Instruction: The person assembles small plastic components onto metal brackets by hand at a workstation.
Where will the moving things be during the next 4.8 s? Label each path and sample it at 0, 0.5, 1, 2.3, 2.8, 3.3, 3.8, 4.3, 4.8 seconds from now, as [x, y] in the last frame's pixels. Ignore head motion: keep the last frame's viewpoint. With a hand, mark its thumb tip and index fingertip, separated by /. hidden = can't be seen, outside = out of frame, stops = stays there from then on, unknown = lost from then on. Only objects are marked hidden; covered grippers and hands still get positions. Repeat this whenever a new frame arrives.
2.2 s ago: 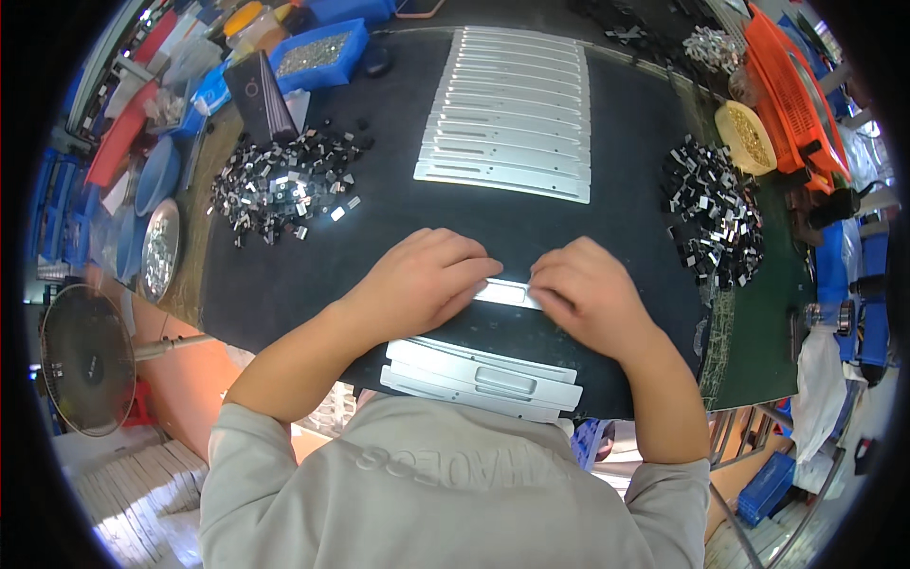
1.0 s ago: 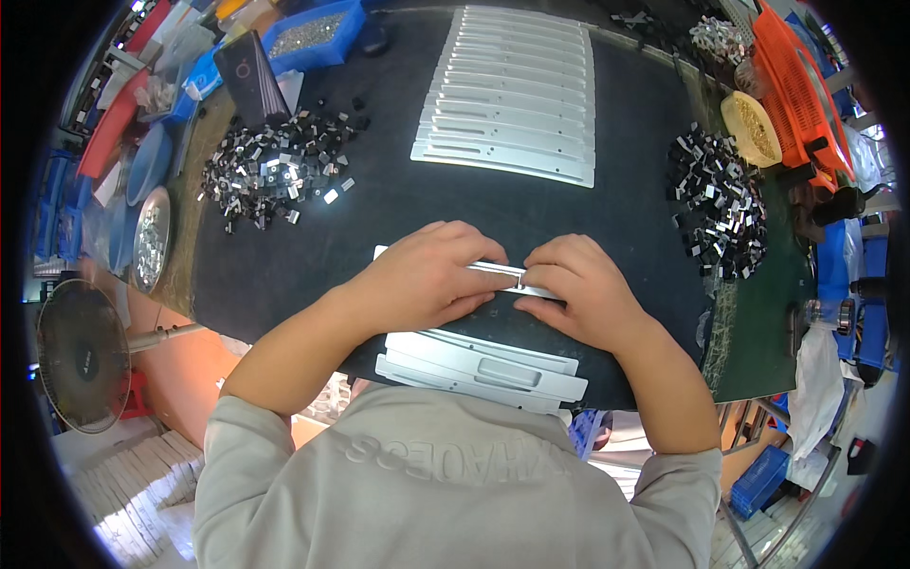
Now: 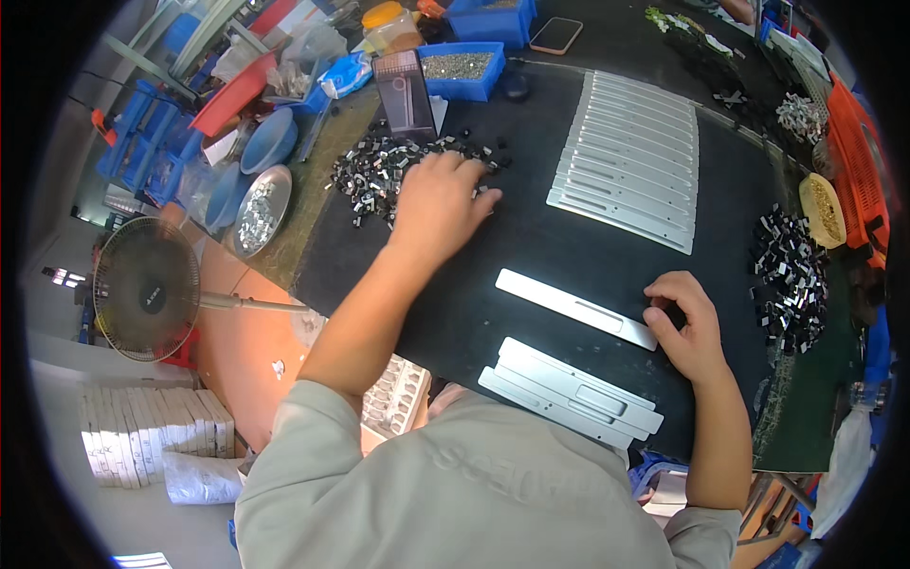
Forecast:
silver metal bracket: [577, 309] [577, 309] [577, 309] [579, 312] [567, 308] [576, 315] [593, 289] [611, 257] [618, 239]
left hand: [497, 198]/[488, 180] [490, 265]/[498, 247] [485, 253]/[494, 231] [566, 324]/[578, 312] [561, 322]/[575, 315] [550, 326]/[559, 315] [572, 294]/[580, 271] [594, 264]/[600, 245] [601, 243]/[609, 223]
right hand: [646, 317]/[649, 295] [568, 400]/[559, 374] [319, 501]/[358, 500] [629, 314]/[640, 313] [590, 313]/[599, 309] [663, 291]/[671, 277] [752, 292]/[761, 292] [729, 296]/[736, 289] [723, 300]/[730, 292]

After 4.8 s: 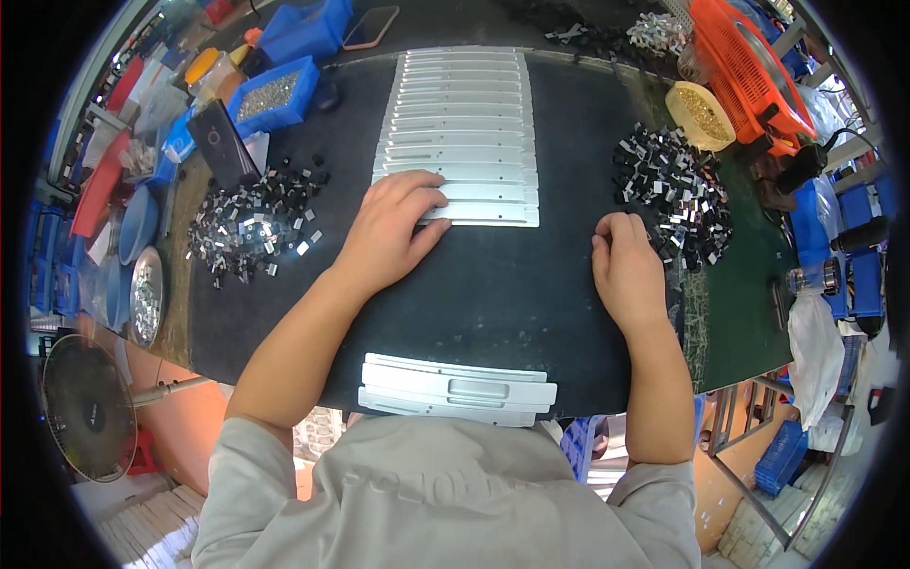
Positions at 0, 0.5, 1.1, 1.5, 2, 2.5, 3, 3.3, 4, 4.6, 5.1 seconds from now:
silver metal bracket: [456, 368] [459, 367] [447, 305] [443, 303] [433, 305] [422, 308] [419, 316] stops
small black plastic clip: [600, 236] [593, 227] [542, 288] [490, 301] hidden hidden hidden hidden hidden hidden hidden
small black plastic clip: hidden hidden hidden hidden hidden hidden hidden [319, 231] [472, 268] [477, 259] [474, 279]
left hand: [439, 226]/[439, 202] [460, 355]/[468, 338] [471, 316]/[482, 287] [477, 327]/[476, 308] [473, 329]/[489, 307] [428, 288]/[444, 260] [299, 247]/[297, 228] [316, 241]/[308, 226] [458, 271]/[479, 252] [454, 266]/[468, 247] [463, 273]/[475, 264]
right hand: [596, 239]/[602, 228] [592, 232]/[600, 218] [534, 287]/[535, 280] [496, 319]/[493, 305] [493, 325]/[496, 309] [509, 311]/[508, 284] [523, 287]/[521, 263] [524, 284]/[520, 260] [461, 290]/[464, 266] [499, 269]/[500, 252] [477, 296]/[475, 284]

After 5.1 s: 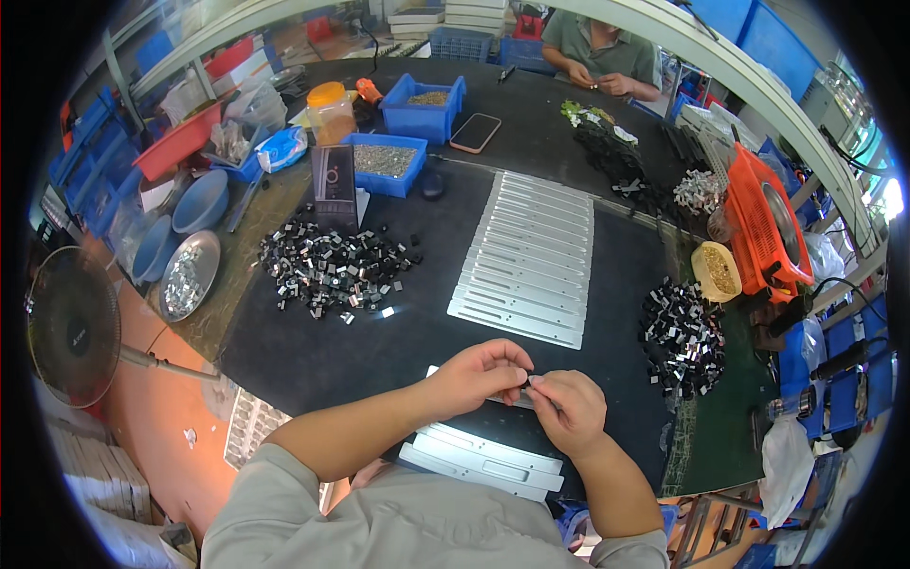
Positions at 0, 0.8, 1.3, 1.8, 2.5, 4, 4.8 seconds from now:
silver metal bracket: [505, 395] [505, 395] [505, 395] [509, 394] [508, 393] [515, 334] [510, 342]
small black plastic clip: [529, 378] [532, 378] [539, 392] [499, 392] hidden hidden hidden
left hand: [521, 372]/[530, 368] [524, 373]/[533, 371] [526, 394]/[537, 384] [496, 402]/[504, 386] [477, 405]/[490, 395] [490, 342]/[501, 324] [493, 469]/[512, 461]
right hand: [527, 392]/[533, 382] [525, 391]/[534, 383] [526, 407]/[545, 383] [582, 358]/[577, 352] [527, 381]/[531, 373] [605, 367]/[609, 350] [601, 370]/[605, 356]

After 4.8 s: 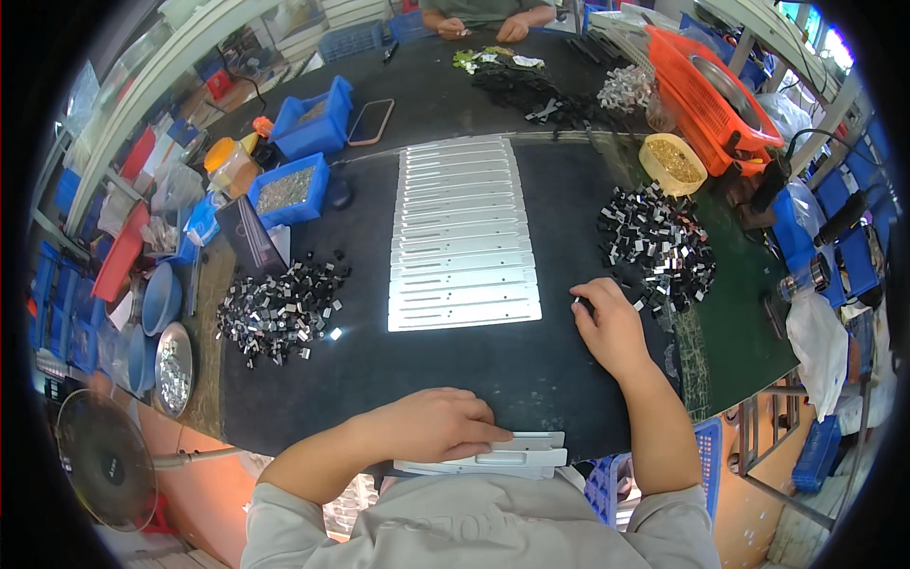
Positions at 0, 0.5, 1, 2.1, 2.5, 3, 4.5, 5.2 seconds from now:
silver metal bracket: [481, 441] [473, 370] [470, 373] [475, 370] stops
small black plastic clip: [576, 300] [569, 304] [506, 369] [512, 366] [513, 364] [512, 365] hidden hidden
small black plastic clip: hidden hidden hidden hidden hidden hidden [326, 319] [359, 358]
left hand: [489, 452]/[507, 437] [478, 391]/[502, 371] [478, 387]/[503, 335] [476, 389]/[500, 369] [480, 389]/[506, 368] [482, 387]/[505, 368] [333, 327]/[323, 314] [357, 366]/[352, 349]
right hand: [576, 310]/[575, 293] [569, 309]/[573, 298] [516, 386]/[510, 378] [511, 384]/[512, 362] [513, 385]/[518, 359] [558, 308]/[568, 310] [570, 303]/[577, 306] [565, 302]/[573, 305]

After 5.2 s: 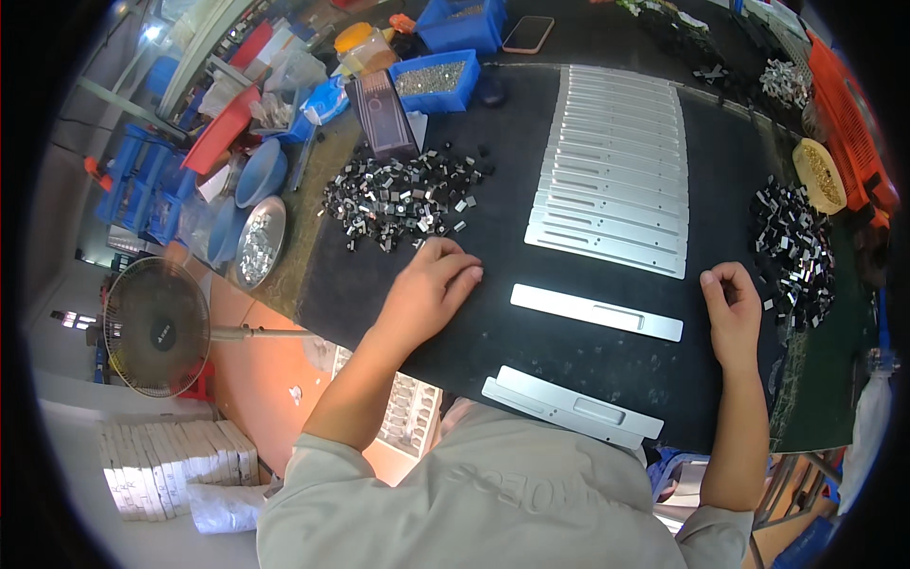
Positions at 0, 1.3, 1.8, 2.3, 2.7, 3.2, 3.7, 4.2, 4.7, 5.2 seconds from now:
silver metal bracket: [597, 313] [603, 317] [590, 319] [590, 323] [594, 309] [598, 292] [605, 270] stops
silver metal bracket: [580, 404] [580, 404] [580, 404] [580, 404] [580, 404] [580, 404] [580, 404] [586, 405] [582, 348] [580, 348]
small black plastic clip: [479, 267] [608, 315] hidden hidden hidden hidden hidden hidden hidden hidden
small black plastic clip: hidden hidden hidden hidden hidden hidden [737, 280] [730, 287] [629, 357] [612, 356]
left hand: [475, 276]/[474, 256] [594, 331]/[598, 321] [577, 336]/[586, 324] [568, 337]/[580, 325] [574, 320]/[579, 309] [574, 299]/[583, 276] [579, 277]/[585, 254] [580, 402]/[602, 396] [590, 359]/[611, 345] [595, 373]/[597, 361]
right hand: [702, 276]/[708, 283] [696, 282]/[702, 287] [611, 323]/[618, 315] [622, 314]/[630, 299] [766, 291]/[779, 280] [748, 282]/[758, 275] [737, 290]/[744, 275] [724, 299]/[732, 289] [632, 371]/[634, 360] [616, 377]/[620, 358]

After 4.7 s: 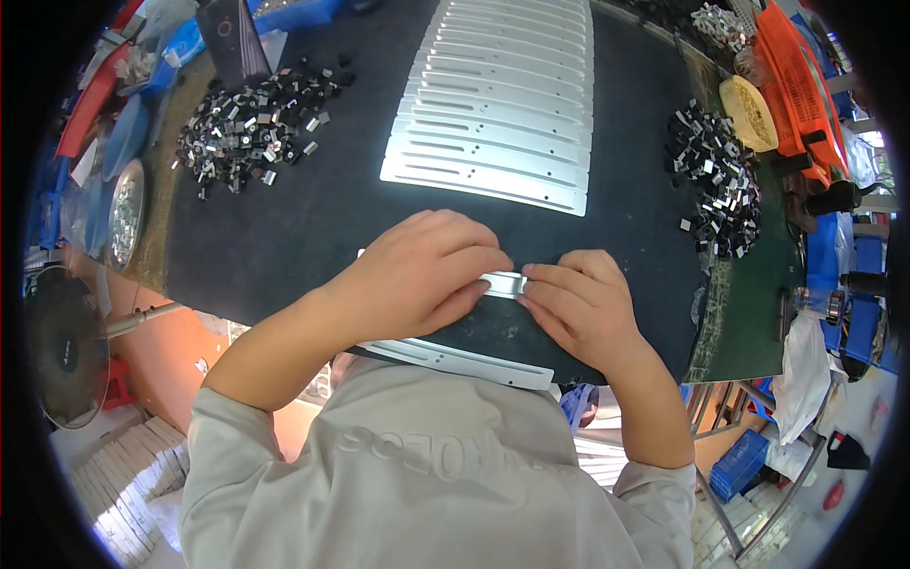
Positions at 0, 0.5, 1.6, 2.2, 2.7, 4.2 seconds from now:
small black plastic clip: [522, 284] [502, 284] hidden hidden hidden hidden
small black plastic clip: hidden hidden hidden hidden [309, 133] [484, 194]
left hand: [475, 290]/[498, 272] [482, 305]/[484, 292] [471, 309]/[501, 289] [375, 211]/[395, 184] [305, 156]/[306, 131] [461, 165]/[493, 181]
right hand: [528, 300]/[529, 288] [509, 309]/[511, 287] [502, 313]/[510, 294] [520, 312]/[537, 267] [542, 280]/[555, 239] [510, 216]/[523, 205]

